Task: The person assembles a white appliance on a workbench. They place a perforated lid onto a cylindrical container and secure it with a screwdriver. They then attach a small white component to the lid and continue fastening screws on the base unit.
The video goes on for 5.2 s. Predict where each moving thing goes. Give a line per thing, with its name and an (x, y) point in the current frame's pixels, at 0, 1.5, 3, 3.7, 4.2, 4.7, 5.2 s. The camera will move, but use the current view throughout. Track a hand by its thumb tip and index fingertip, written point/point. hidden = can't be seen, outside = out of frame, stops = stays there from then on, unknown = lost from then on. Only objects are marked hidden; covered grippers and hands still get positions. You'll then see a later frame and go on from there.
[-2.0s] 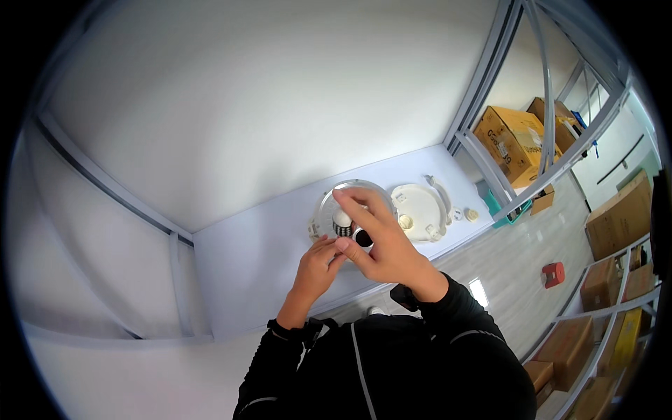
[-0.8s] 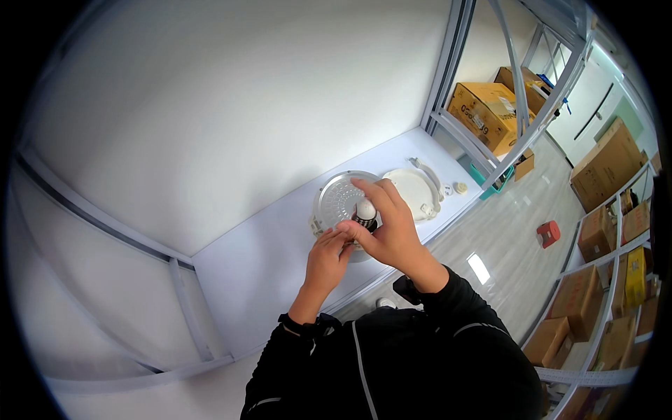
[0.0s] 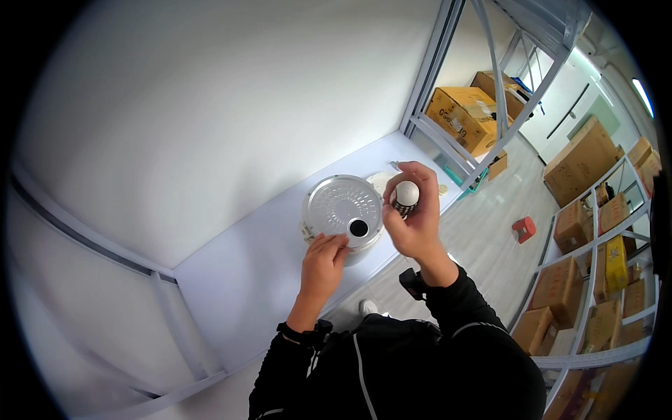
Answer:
red and black screwdriver: (403, 204) hidden (428, 183) (438, 177) (448, 172) stops
round white plastic lid: (380, 185) (398, 199) (390, 199) (422, 170) (419, 171) (414, 170) (412, 171)
curved white plastic handle: (396, 166) (396, 166) (406, 161) (440, 158) stops
left hand: (348, 249)/(345, 240) (405, 237)/(402, 232) (386, 231)/(378, 225) (413, 207)/(405, 196) (413, 206)/(407, 199) (410, 208)/(401, 196) (410, 210)/(398, 197)
right hand: (388, 205)/(396, 168) (415, 199)/(416, 193) (411, 171)/(408, 165) (444, 177)/(438, 160) (441, 176)/(435, 153) (435, 175)/(428, 148) (431, 176)/(432, 148)

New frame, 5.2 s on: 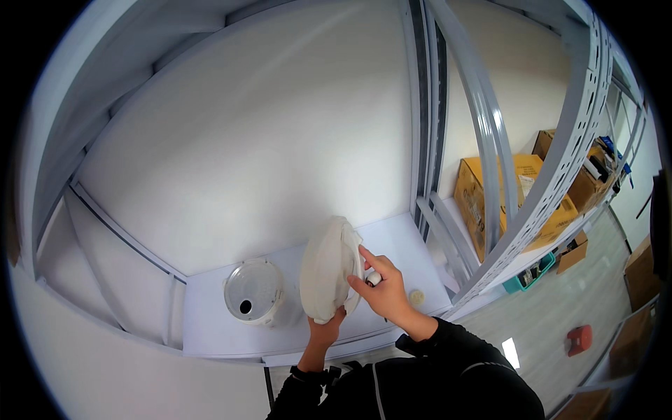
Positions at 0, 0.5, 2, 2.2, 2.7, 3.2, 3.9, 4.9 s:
red and black screwdriver: (374, 280) (380, 280) (385, 305) (391, 307) (421, 297) (434, 313) (431, 302) (422, 309)
round white plastic lid: (329, 269) (334, 270) (331, 268) (330, 271) (343, 298) stops
curved white plastic handle: (358, 266) (360, 265) (342, 279) (341, 280) hidden hidden hidden hidden
small cream round cap: (417, 298) (417, 298) (417, 298) (417, 298) (417, 298) (417, 298) (417, 298) (402, 285)
left hand: (342, 307)/(334, 290) (348, 313)/(334, 288) (332, 301)/(331, 292) (334, 300)/(331, 291) (351, 326)/(357, 315) (361, 336)/(360, 319) (357, 335)/(353, 334) (368, 318)/(363, 310)
right hand: (351, 279)/(359, 247) (353, 284)/(361, 247) (345, 294)/(352, 259) (351, 292)/(359, 258) (398, 272)/(402, 262) (411, 290)/(414, 282) (421, 304)/(428, 282) (400, 298)/(402, 283)

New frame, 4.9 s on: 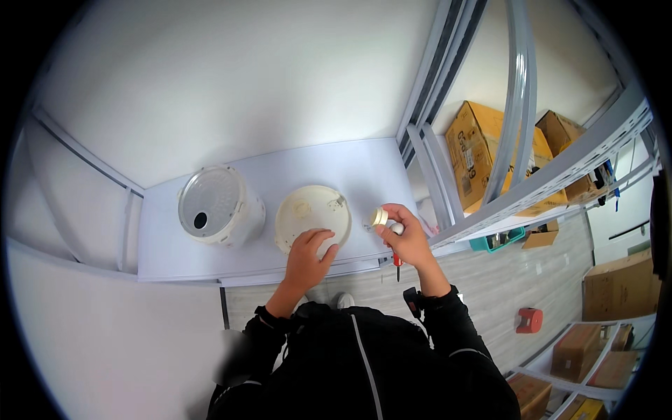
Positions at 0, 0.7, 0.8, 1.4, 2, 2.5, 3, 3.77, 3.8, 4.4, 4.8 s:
red and black screwdriver: (397, 248) (366, 256) (367, 257) (377, 254) hidden hidden (415, 252) (410, 246) (410, 245) (392, 252) (383, 254)
small cream round cap: (379, 216) (345, 249) (343, 249) (360, 249) (387, 234) stops
left hand: (335, 247)/(331, 236) (347, 258)/(346, 238) (346, 258)/(346, 238) (356, 265)/(354, 241) (351, 254)/(354, 242) (364, 228)/(364, 225) (361, 226)/(360, 226) (360, 231)/(360, 228) (359, 231)/(359, 229) (319, 245)/(318, 242) (314, 245)/(312, 243)
right hand: (375, 230)/(379, 214) (347, 261)/(349, 238) (349, 262)/(350, 238) (360, 257)/(362, 239) (381, 241)/(389, 224) (393, 247)/(402, 229) (399, 250)/(406, 235) (392, 245)/(399, 231) (393, 244)/(399, 230) (370, 236)/(374, 223) (360, 239)/(362, 223)

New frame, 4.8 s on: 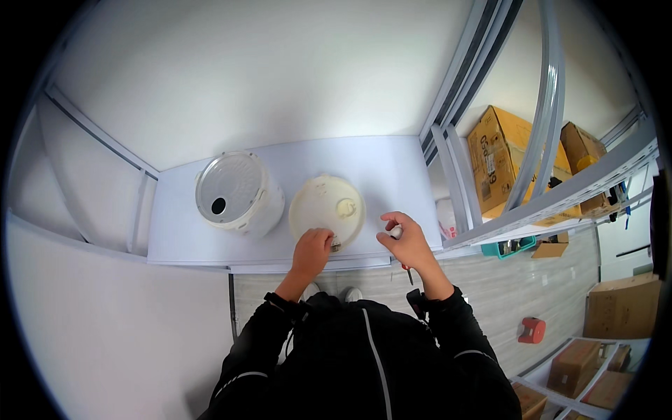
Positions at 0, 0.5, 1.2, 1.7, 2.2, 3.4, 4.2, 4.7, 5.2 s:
red and black screwdriver: (401, 252) (402, 258) (400, 245) (366, 233) (349, 226) (346, 222) (345, 222) (345, 218) (348, 223)
left hand: (331, 238)/(330, 236) (334, 237)/(336, 231) (337, 237)/(339, 231) (337, 236)/(339, 231) (340, 237)/(341, 231) (340, 238)/(340, 233) (348, 241)/(346, 235) (340, 234)/(342, 226) (338, 235)/(341, 227)
right hand: (379, 236)/(383, 219) (380, 241)/(386, 224) (388, 246)/(391, 217) (371, 238)/(366, 211) (352, 231)/(343, 211) (339, 227)/(339, 205) (339, 221)/(347, 195) (341, 215)/(356, 199) (349, 224)/(366, 206)

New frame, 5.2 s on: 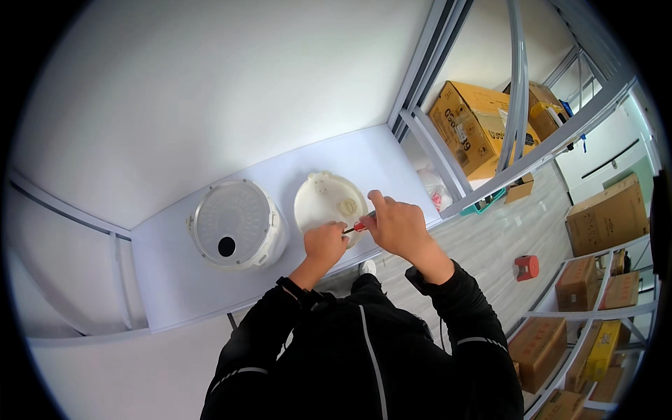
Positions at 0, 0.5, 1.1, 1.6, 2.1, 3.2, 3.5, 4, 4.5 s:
red and black screwdriver: (362, 224) (367, 223) (369, 226) (427, 189) (460, 188) (419, 196) (388, 217) (384, 218) (384, 210)
left hand: (344, 239)/(344, 231) (344, 238)/(344, 230) (344, 239)/(342, 229) (352, 227)/(349, 217) (386, 218)/(381, 215) (358, 225)/(355, 219) (345, 232)/(343, 227) (354, 235)/(346, 234) (355, 232)/(347, 233)
right hand: (363, 225)/(375, 203) (373, 225)/(377, 206) (373, 234)/(369, 220) (430, 193)/(440, 172) (463, 200)/(470, 180) (424, 204)/(433, 183) (392, 226)/(396, 202) (390, 224)/(388, 202) (389, 218)/(384, 195)

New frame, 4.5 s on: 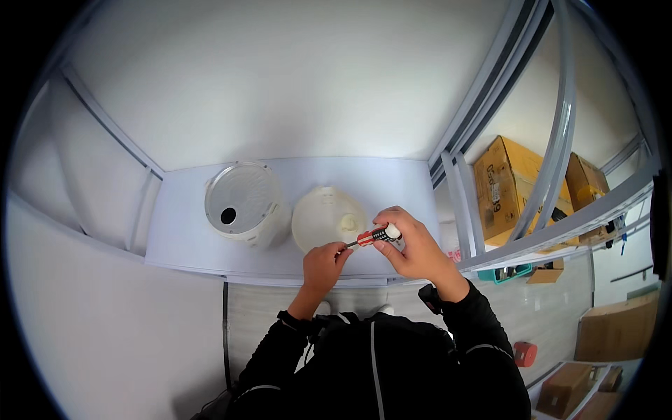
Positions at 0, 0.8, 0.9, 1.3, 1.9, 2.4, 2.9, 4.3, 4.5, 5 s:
red and black screwdriver: (373, 236) (351, 234) (352, 235) (350, 238) (357, 231) (345, 231) (339, 235) (362, 239) (369, 239) (377, 233)
round white plastic lid: (328, 222) (327, 221) (327, 221) (328, 220) (329, 222) (329, 222) (331, 221) (339, 222) stops
left hand: (351, 251)/(344, 249) (328, 249)/(326, 246) (328, 251)/(327, 247) (327, 249)/(328, 244) (336, 247)/(335, 242) (330, 251)/(330, 239) (336, 264)/(333, 240) (358, 265)/(358, 236) (350, 265)/(354, 240) (349, 269)/(352, 239)
right hand: (376, 245)/(377, 221) (355, 241)/(357, 218) (356, 242)/(359, 221) (356, 247)/(355, 226) (359, 239)/(368, 219) (346, 238)/(351, 219) (339, 243)/(342, 224) (362, 246)/(365, 230) (366, 242)/(374, 224) (375, 232)/(388, 213)

